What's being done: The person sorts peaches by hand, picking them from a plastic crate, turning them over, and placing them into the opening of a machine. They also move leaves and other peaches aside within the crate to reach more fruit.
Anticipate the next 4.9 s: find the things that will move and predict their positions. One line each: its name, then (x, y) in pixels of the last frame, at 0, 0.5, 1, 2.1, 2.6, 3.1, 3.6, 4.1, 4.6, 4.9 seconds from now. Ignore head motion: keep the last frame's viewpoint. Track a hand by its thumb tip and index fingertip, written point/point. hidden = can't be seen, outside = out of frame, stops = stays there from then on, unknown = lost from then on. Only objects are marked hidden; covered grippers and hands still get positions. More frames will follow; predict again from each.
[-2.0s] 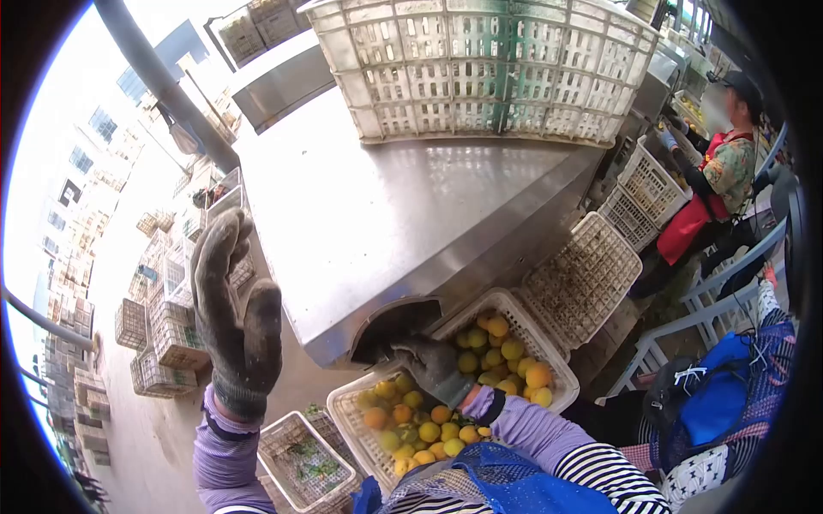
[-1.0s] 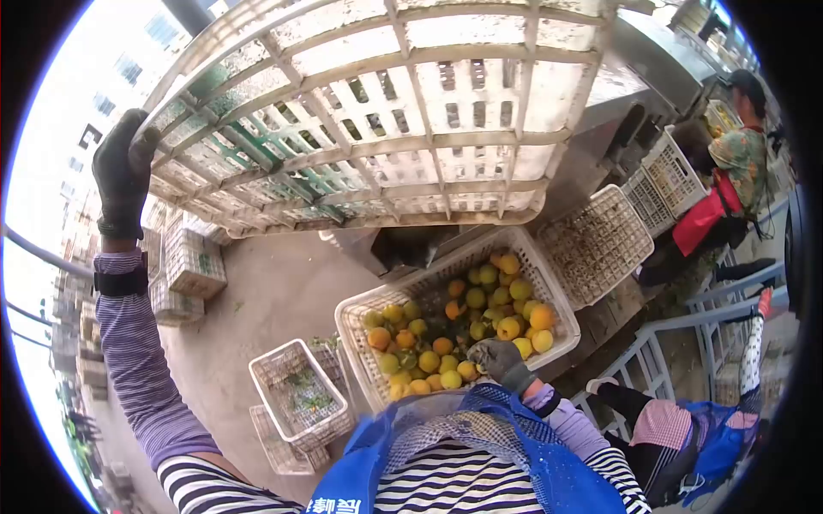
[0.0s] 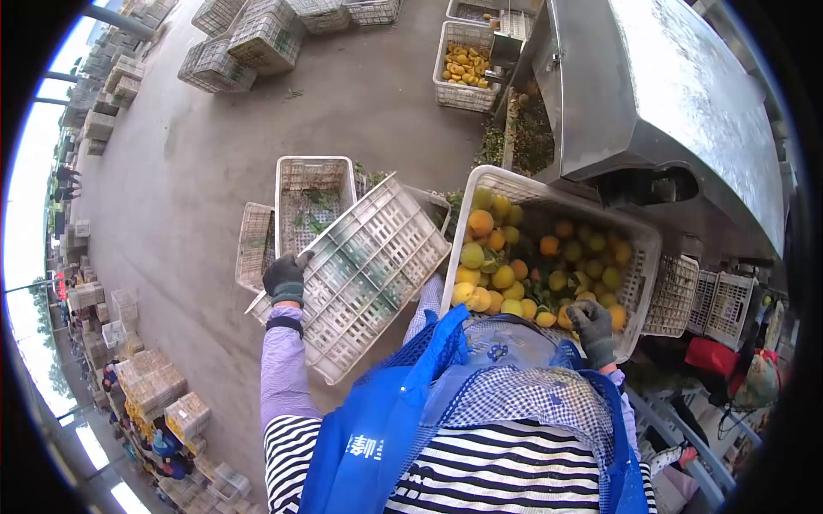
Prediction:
white plastic crate with green stain: (358, 276) (386, 218) (431, 226) stops
orange peach: (616, 316) (616, 316) (616, 316) (622, 278) (656, 233) (621, 186) hidden hidden hidden hidden
lumpy yellow peach: (477, 299) (477, 299) (477, 299) (524, 304) (545, 257) (527, 270) (552, 235) (596, 172) hidden hidden
golden orange peach: hidden hidden hidden hidden hidden hidden hidden hidden (605, 320) (587, 322)
left hand: (312, 253)/(293, 266) (370, 242)/(357, 246) (368, 192)/(358, 184) (601, 275)/(602, 266) (609, 229)/(609, 220) (588, 233)/(594, 231) (605, 253)/(605, 210) (571, 210)/(576, 208) (570, 327)/(586, 310) (560, 323)/(578, 314)
right hand: (569, 309)/(571, 309) (576, 312)/(578, 298) (618, 327)/(627, 320) (621, 283)/(612, 264) (625, 249)/(663, 221) (605, 189)/(625, 177) (581, 256)/(618, 216) (603, 176)/(627, 164) (612, 319)/(611, 317) (582, 330)/(596, 314)

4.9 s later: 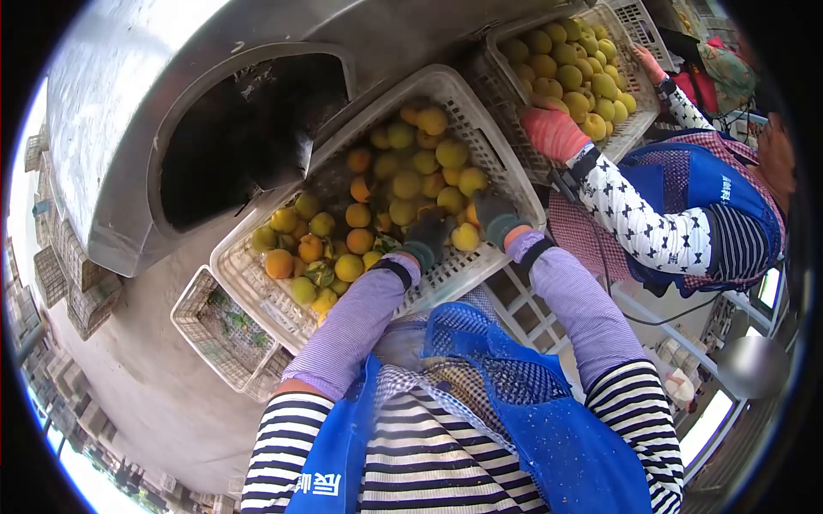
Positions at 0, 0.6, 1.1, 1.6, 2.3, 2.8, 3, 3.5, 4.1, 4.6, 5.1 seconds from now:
golden orange peach: (475, 212) (338, 273) (331, 282) (263, 173) hidden hidden hidden hidden hidden hidden hidden
yellow peach: hidden (331, 324) (323, 349) (301, 282) (279, 270) (287, 235) (279, 164) hidden hidden hidden hidden
greenish peach: hidden hidden hidden hidden hidden hidden hidden hidden (350, 232) (240, 198) hidden
yellow peach: hidden hidden hidden hidden hidden hidden hidden hidden (344, 285) (291, 308) (257, 290)
left hand: (443, 249)/(453, 221) (308, 285)/(336, 245) (279, 300)/(311, 235) (250, 247)/(267, 210) (299, 267)/(265, 231) (224, 228)/(289, 187) (227, 237)/(287, 201) (382, 231)/(365, 207) (328, 242)/(346, 222) (254, 280)/(260, 245) (228, 286)/(254, 243)
right hand: (477, 226)/(477, 194) (372, 288)/(320, 260) (335, 333)/(301, 216) (268, 208)/(269, 137) (285, 291)/(269, 188) (295, 269)/(279, 182) (281, 195)/(286, 130) (375, 165)/(381, 146) (361, 249)/(349, 201) (256, 233)/(238, 167) (233, 246)/(227, 142)

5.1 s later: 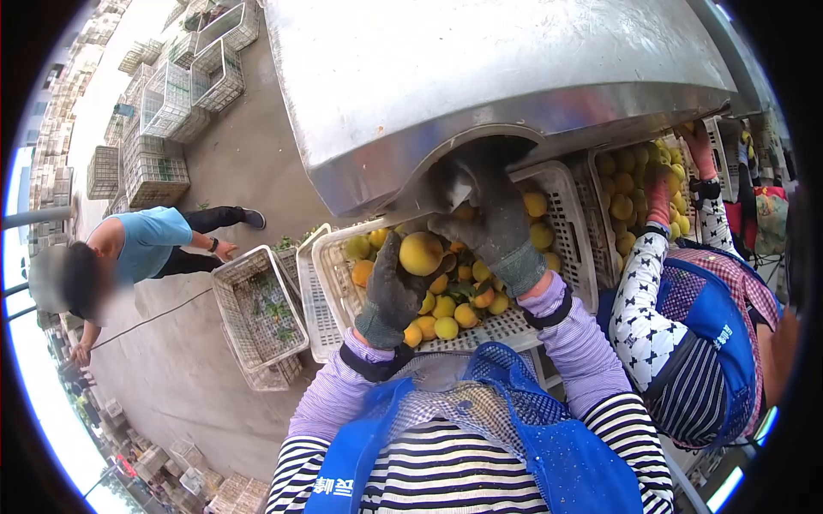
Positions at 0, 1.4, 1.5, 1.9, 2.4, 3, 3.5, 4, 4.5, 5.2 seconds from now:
red-blushed peach: hidden hidden hidden (478, 229) (442, 239) hidden hidden hidden hidden hidden
orange peach: hidden hidden hidden (443, 239) (396, 252) (397, 266) (414, 268) hidden hidden hidden
golden yellow peach: hidden hidden hidden (449, 272) (417, 299) (399, 323) (409, 325) (412, 301) (419, 277) hidden
left hand: (404, 242)/(430, 225) (477, 245)/(464, 224) (472, 248)/(460, 230) (447, 244)/(449, 232) (401, 266)/(404, 243) (366, 268)/(417, 265) (385, 273)/(410, 245) (379, 254)/(409, 235) (388, 259)/(418, 246) (412, 257)/(419, 245)
right hand: (431, 218)/(456, 160) (512, 229)/(518, 209) (523, 212)/(527, 191) (483, 238)/(481, 212) (421, 267)/(457, 206) (408, 266)/(423, 195) (402, 304)/(428, 233) (401, 198)/(427, 153) (418, 306)/(421, 247) (409, 192)/(426, 153)

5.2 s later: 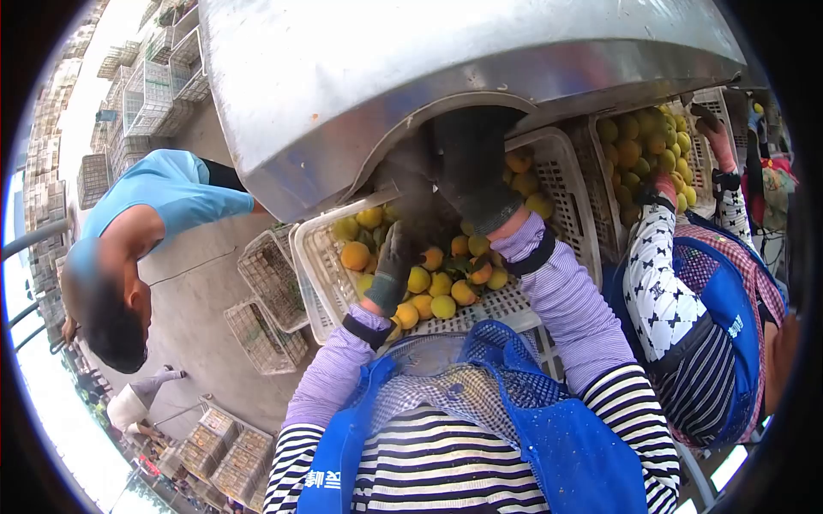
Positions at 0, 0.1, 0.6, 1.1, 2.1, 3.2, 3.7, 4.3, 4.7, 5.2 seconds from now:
yellow peach with a leaf: hidden hidden hidden hidden (421, 231) (418, 247) (440, 252) (428, 158) hidden hidden
yellow-orange peach: hidden hidden hidden hidden (446, 293) (424, 318) (425, 321) (412, 304) (412, 267) (435, 228)
left hand: (410, 231)/(417, 218) (431, 241)/(421, 223) (445, 251)/(442, 236) (443, 261)/(439, 250) (420, 232)/(412, 200) (382, 261)/(414, 219) (412, 266)/(411, 233) (400, 265)/(402, 237) (387, 242)/(411, 219) (400, 240)/(405, 207)
right hand: (404, 156)/(422, 110) (441, 165)/(451, 134) (466, 236)/(467, 233) (471, 249)/(468, 213) (438, 266)/(476, 188) (423, 296)/(439, 208) (435, 281)/(450, 215) (408, 180)/(437, 123) (418, 300)/(413, 226) (424, 260)/(457, 190)

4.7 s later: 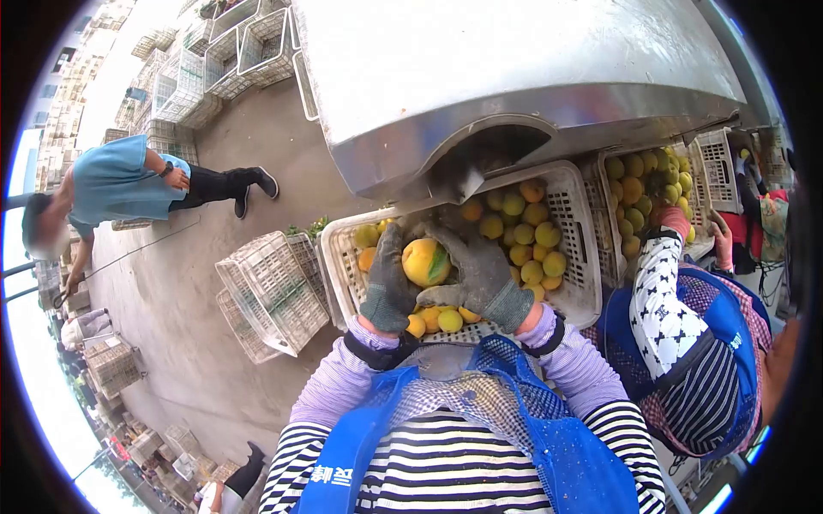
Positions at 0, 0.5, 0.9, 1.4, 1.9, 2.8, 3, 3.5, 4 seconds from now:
yellow-orange peach: (426, 262) (450, 228) (447, 164) hidden hidden hidden hidden hidden hidden
blushed golden peach: hidden hidden hidden hidden hidden (462, 284) (461, 287) (443, 300) (426, 297)
creased yellow peach: hidden hidden hidden hidden hidden (438, 318) (440, 328) (435, 340) (415, 337)
sprig of green leaves: hidden hidden hidden hidden hidden (448, 276) (445, 281) (451, 295) hidden
left hand: (407, 235)/(430, 220) (419, 233)/(426, 209) (396, 238)/(419, 239) (465, 297)/(465, 291) (465, 319)/(468, 306) (444, 308)/(455, 285) (442, 309)/(456, 287) (435, 321)/(450, 281) (389, 296)/(439, 289)
right hand: (426, 293)/(431, 225) (437, 256)/(473, 197) (427, 173)/(449, 133) (485, 295)/(487, 280) (478, 296)/(477, 267) (453, 306)/(458, 254) (452, 313)/(455, 254) (454, 288)/(447, 270) (457, 305)/(458, 249)

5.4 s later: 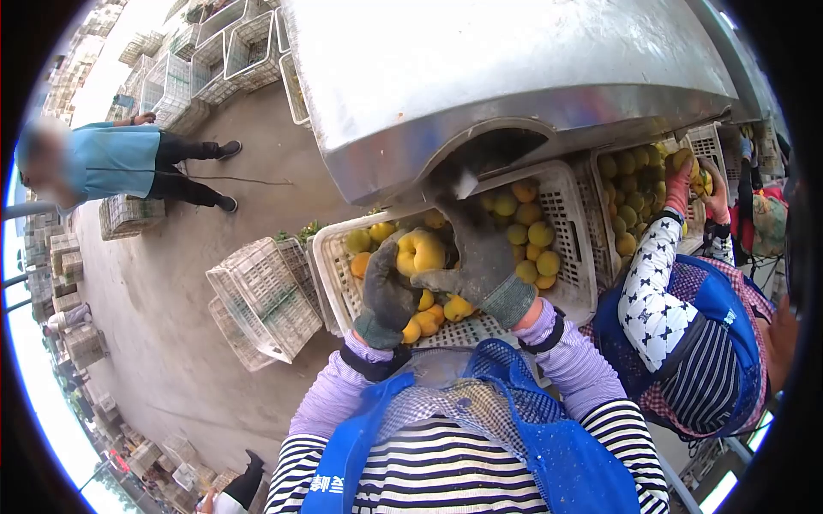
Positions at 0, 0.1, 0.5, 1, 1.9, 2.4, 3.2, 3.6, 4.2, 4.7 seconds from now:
creased yellow peach: (420, 254) (427, 253) (445, 166) hidden hidden hidden hidden hidden hidden hidden
golden peach: hidden hidden hidden hidden (471, 259) (448, 187) hidden hidden hidden hidden
orange peach: hidden hidden hidden hidden (443, 251) (428, 243) (436, 248) (455, 210) hidden hidden
yellow peach: hidden hidden hidden hidden (448, 302) (431, 287) (428, 296) (429, 285) (417, 264) (429, 250)
left hand: (391, 244)/(417, 228) (397, 245)/(423, 231) (391, 239)/(409, 228) (435, 328)/(438, 319) (447, 263)/(442, 234) (417, 247)/(418, 222) (443, 273)/(415, 226) (413, 234)/(424, 219) (411, 233)/(409, 211) (412, 238)/(422, 214)
right hand: (419, 267)/(441, 197) (414, 283)/(440, 219) (426, 183)/(450, 147) (444, 294)/(444, 284) (461, 288)/(474, 223) (439, 206)/(465, 163) (434, 306)/(451, 215) (436, 252)/(473, 178) (417, 179)/(442, 136) (426, 284)/(432, 214)

